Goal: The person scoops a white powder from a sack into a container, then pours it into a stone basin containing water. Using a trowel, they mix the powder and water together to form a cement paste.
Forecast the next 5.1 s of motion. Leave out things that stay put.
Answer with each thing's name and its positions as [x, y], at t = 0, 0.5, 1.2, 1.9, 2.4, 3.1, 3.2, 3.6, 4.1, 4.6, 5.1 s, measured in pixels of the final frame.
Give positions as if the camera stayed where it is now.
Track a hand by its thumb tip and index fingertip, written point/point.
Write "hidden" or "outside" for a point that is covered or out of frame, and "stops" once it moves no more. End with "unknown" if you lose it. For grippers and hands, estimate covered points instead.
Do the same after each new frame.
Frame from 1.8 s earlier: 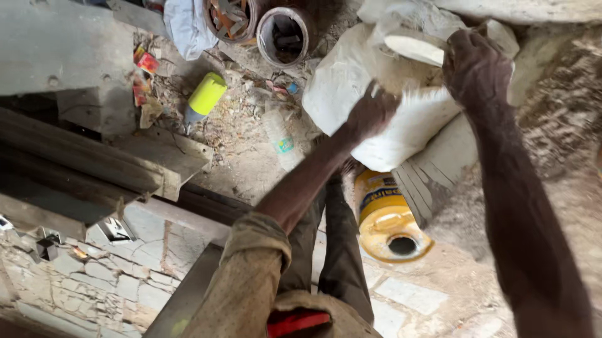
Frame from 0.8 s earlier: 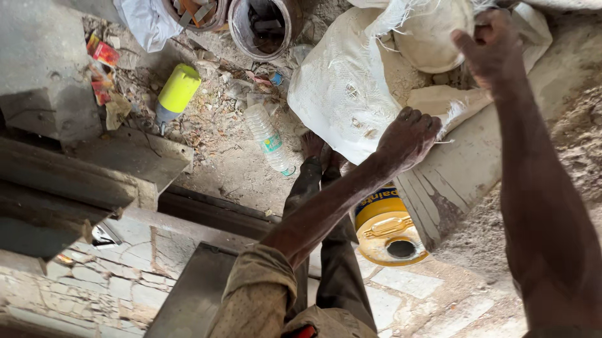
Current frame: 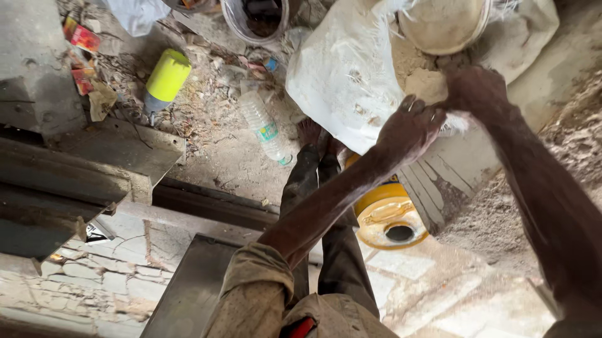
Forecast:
white plaster chunk: [428, 86] [435, 68] [532, 93] outside outside outside outside outside outside outside outside
white woven sack: [357, 75] [354, 80] [355, 59] [355, 59] [355, 59] [355, 59] hidden hidden hidden hidden hidden
left hand: [432, 135]/[440, 113] [411, 136]/[420, 114] [411, 161]/[420, 132] [362, 268]/[373, 260] outside outside outside outside outside outside outside
right hand: [431, 113]/[445, 78] [429, 87]/[453, 65] [533, 111]/[511, 83] outside/[535, 311] outside outside outside outside outside outside outside

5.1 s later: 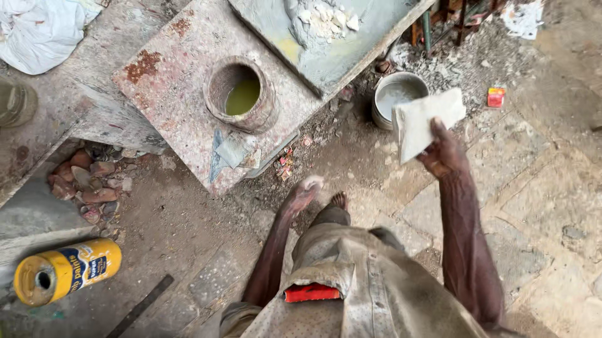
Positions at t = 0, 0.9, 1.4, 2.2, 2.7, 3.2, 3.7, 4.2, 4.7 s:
white plaster chunk: [425, 120] outside outside [349, 0] [351, 6] [352, 4] [349, 8] [352, 5] outside
left hand: [318, 185]/[320, 179] outside/[333, 7] outside/[328, 10] [348, 2]/[327, 24] [353, 7]/[345, 35] [350, 6]/[338, 36] [347, 7]/[337, 34] [355, 11]/[340, 23] [330, 22]/[313, 29]
right hand: [434, 120]/[425, 121] outside outside outside outside outside outside [367, 22]/outside [366, 12]/outside

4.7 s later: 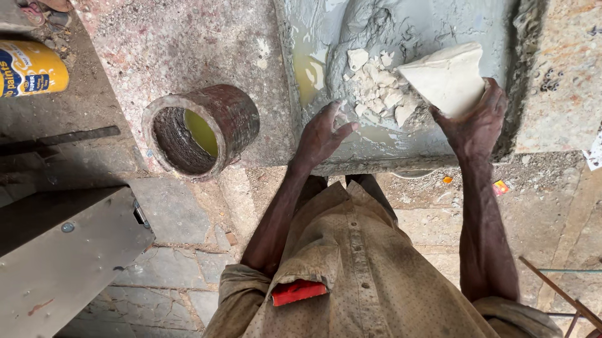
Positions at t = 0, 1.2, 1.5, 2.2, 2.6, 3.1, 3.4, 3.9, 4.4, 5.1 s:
white plaster chunk: [446, 79] [451, 102] [439, 103] [466, 92] [440, 92] [424, 105] [464, 102] [462, 107] [477, 127] [461, 131]
left hand: [358, 126]/[341, 98] [447, 142]/[430, 89] [361, 134]/[353, 106] [298, 150]/[288, 134] [301, 149]/[290, 134] [298, 147]/[287, 132] [299, 148]/[287, 131] [346, 69]/[351, 48] [344, 67]/[354, 47] [357, 121]/[358, 116]
right hand: [430, 109]/[489, 78] [425, 116]/[478, 94] [417, 131]/[486, 102] [429, 114]/[484, 100] [410, 122]/[463, 103] [407, 127]/[455, 107] [441, 124]/[494, 109] [437, 125]/[489, 108] [455, 143]/[497, 138] [439, 147]/[490, 132]

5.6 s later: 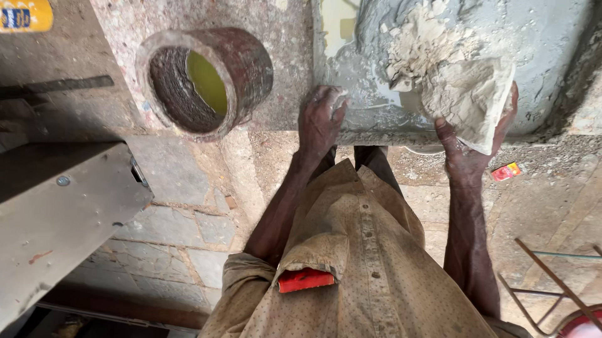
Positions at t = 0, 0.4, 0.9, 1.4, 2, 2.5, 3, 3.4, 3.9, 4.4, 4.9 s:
white plaster chunk: [470, 100] [434, 85] [417, 93] [487, 97] [484, 84] [516, 84] [443, 38] [438, 43] [427, 39] [434, 38] [437, 46]
left hand: [347, 99]/[342, 90] [317, 105]/[310, 94] [319, 108]/[310, 94] [317, 107]/[308, 91] [317, 105]/[309, 89] [318, 106]/[310, 90] [317, 105]/[310, 90] [321, 104]/[314, 90] [421, 90]/[441, 60] [423, 82]/[448, 58] [441, 38]/[461, 10]
right hand: [437, 122]/[509, 92] [410, 104]/[472, 68] [396, 116]/[455, 78] [451, 134]/[538, 109] [464, 105]/[538, 80] [517, 100]/[547, 92] [458, 48]/[476, 53] [477, 47]/[484, 59] [464, 32]/[467, 64] [470, 21]/[469, 61] [452, 38]/[458, 63]

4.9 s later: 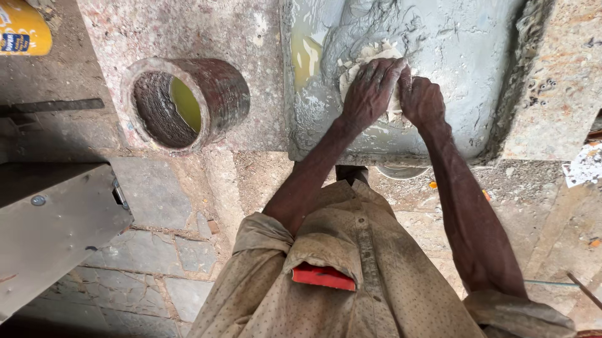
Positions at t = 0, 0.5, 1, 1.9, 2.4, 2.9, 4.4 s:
white plaster chunk: [388, 83] [383, 83] [383, 81] [384, 95] [383, 80] [378, 80] [387, 81]
left hand: [389, 76]/[401, 55] [390, 82]/[400, 62] [389, 76]/[398, 55] [389, 78]/[399, 57] [386, 68]/[392, 47] [388, 76]/[396, 55] [392, 59]/[402, 38]
right hand: [400, 77]/[409, 98] [404, 82]/[407, 106] [415, 81]/[418, 86] [411, 78]/[405, 92] [398, 77]/[417, 75] [400, 77]/[414, 83] [414, 67]/[405, 99]

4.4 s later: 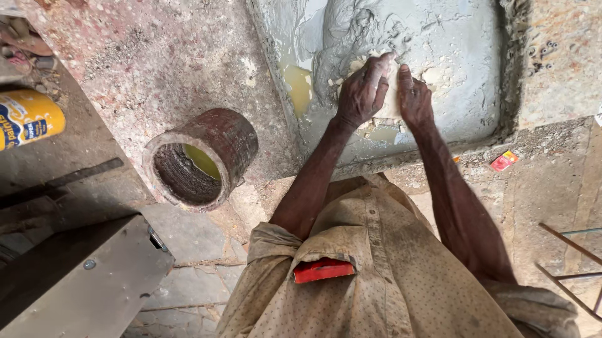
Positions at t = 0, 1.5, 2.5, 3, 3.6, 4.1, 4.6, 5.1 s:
white plaster chunk: [384, 89] [372, 100] stops
left hand: [384, 73]/[390, 53] [412, 200]/[408, 191] [408, 123]/[402, 122] [457, 158]/[467, 164] [415, 138]/[437, 117] [334, 128]/[336, 103] [343, 162]/[343, 148] [355, 166]/[354, 153]
right hand: [407, 70]/[405, 100] [456, 182]/[448, 176] [422, 134]/[417, 130] [481, 171]/[477, 168] [457, 105]/[449, 111] [411, 77]/[403, 95] [401, 72]/[395, 97] [397, 81]/[404, 111]

